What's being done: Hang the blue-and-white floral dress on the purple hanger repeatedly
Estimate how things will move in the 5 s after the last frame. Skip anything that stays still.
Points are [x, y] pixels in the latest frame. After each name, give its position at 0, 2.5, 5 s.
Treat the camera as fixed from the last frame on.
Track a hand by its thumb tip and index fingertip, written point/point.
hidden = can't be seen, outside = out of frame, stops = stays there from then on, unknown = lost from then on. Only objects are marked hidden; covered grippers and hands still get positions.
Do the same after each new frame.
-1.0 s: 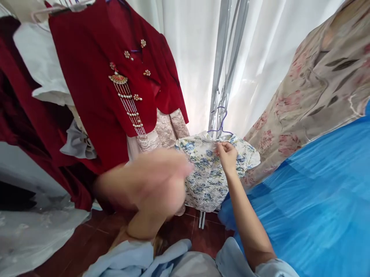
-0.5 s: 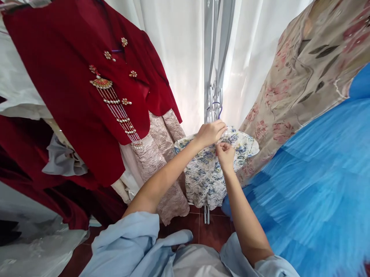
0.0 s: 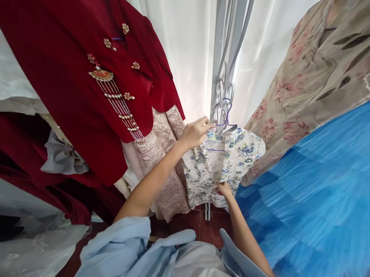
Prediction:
blue-and-white floral dress: [219, 168] [231, 221] [217, 166]
left hand: [207, 134]/[215, 129] [215, 215]/[210, 212] [190, 129]/[191, 135]
right hand: [213, 181]/[214, 185] [243, 188]/[242, 191] [266, 139]/[261, 142]

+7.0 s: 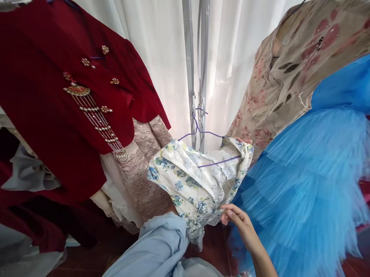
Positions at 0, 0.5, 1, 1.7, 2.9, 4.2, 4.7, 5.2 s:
blue-and-white floral dress: [194, 189] [188, 189] [188, 179] hidden [192, 172] [197, 175] [199, 168] [198, 165]
purple wire hanger: [201, 142] [201, 142] [201, 142] [201, 142] [201, 142] [201, 142] [198, 129] [196, 132]
right hand: [229, 210]/[220, 209] [213, 189]/[214, 187] [195, 194]/[197, 198] unknown

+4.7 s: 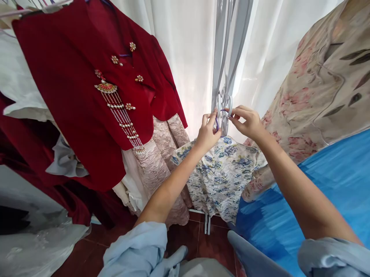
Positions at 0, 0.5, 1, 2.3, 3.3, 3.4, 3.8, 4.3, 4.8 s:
blue-and-white floral dress: [220, 175] [218, 172] [214, 175] [200, 162] [227, 175] [231, 176] [232, 179] [215, 173] [212, 174]
purple wire hanger: [219, 131] [218, 134] [215, 139] [206, 132] [221, 135] [223, 138] [220, 140] [217, 139] [214, 140]
left hand: [219, 129]/[219, 111] [219, 131]/[218, 111] [211, 131]/[217, 130] [212, 122]/[216, 116] [214, 119]/[214, 117] [214, 120]/[214, 117] [215, 125]/[215, 121] [214, 127]/[218, 116] [214, 128]/[217, 113]

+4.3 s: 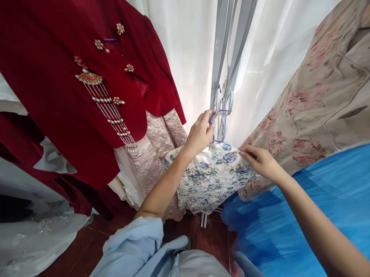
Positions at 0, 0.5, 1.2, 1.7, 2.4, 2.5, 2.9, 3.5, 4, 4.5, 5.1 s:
blue-and-white floral dress: [210, 175] [208, 176] [207, 171] [208, 174] [207, 170] [208, 171] [208, 170] [215, 168] [213, 169] [209, 169] [210, 166]
left hand: [212, 126]/[217, 113] [212, 126]/[216, 111] [215, 110]/[219, 108] [215, 110]/[224, 107] [226, 116]/[227, 110] stops
right hand: [239, 154]/[235, 155] [233, 155]/[233, 148] [231, 111]/[228, 112] [230, 111]/[231, 116] [229, 116]/[232, 123] [229, 116]/[232, 124] [229, 116]/[232, 121] [227, 117]/[229, 123] [229, 116]/[227, 121] [227, 121]/[230, 110] [234, 114]/[229, 118]

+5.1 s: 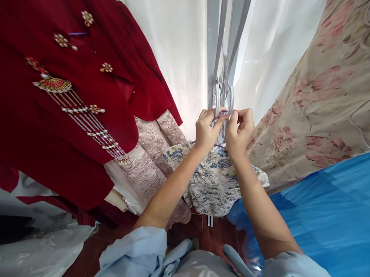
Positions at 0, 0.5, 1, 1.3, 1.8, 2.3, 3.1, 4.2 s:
blue-and-white floral dress: [213, 177] [216, 182] [211, 177] [212, 175] [216, 184] [211, 182] [221, 188] [213, 184]
left hand: [228, 115]/[226, 109] [219, 117]/[223, 108] [225, 111]/[229, 110] [225, 111]/[228, 110] [224, 111]/[227, 109] [221, 122]/[220, 104] [188, 154]/[190, 153] [182, 154]/[186, 149]
right hand: [237, 113]/[231, 118] [235, 115]/[234, 119] [234, 116]/[233, 123] [232, 116]/[230, 123] [230, 117]/[227, 125] [234, 116]/[234, 115] [254, 156]/[255, 159] [254, 162]/[254, 154]

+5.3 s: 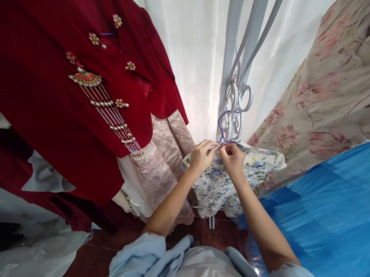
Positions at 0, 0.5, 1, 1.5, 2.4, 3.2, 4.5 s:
blue-and-white floral dress: [220, 180] [219, 182] [217, 179] [216, 196] [218, 194] [224, 172] [222, 186]
purple wire hanger: [223, 140] [223, 142] [218, 136] [210, 167] [208, 151] [230, 136] [232, 137]
left hand: [215, 148]/[220, 147] [215, 147]/[218, 141] [209, 140]/[212, 139] [207, 171]/[207, 167] [205, 155]/[206, 153] [225, 138]/[225, 139] [233, 151]/[231, 154]
right hand: [223, 147]/[223, 151] [222, 148]/[223, 150] [234, 129]/[240, 114] [206, 167]/[199, 157] [231, 147]/[224, 147] [261, 154]/[261, 156] [229, 153]/[232, 162]

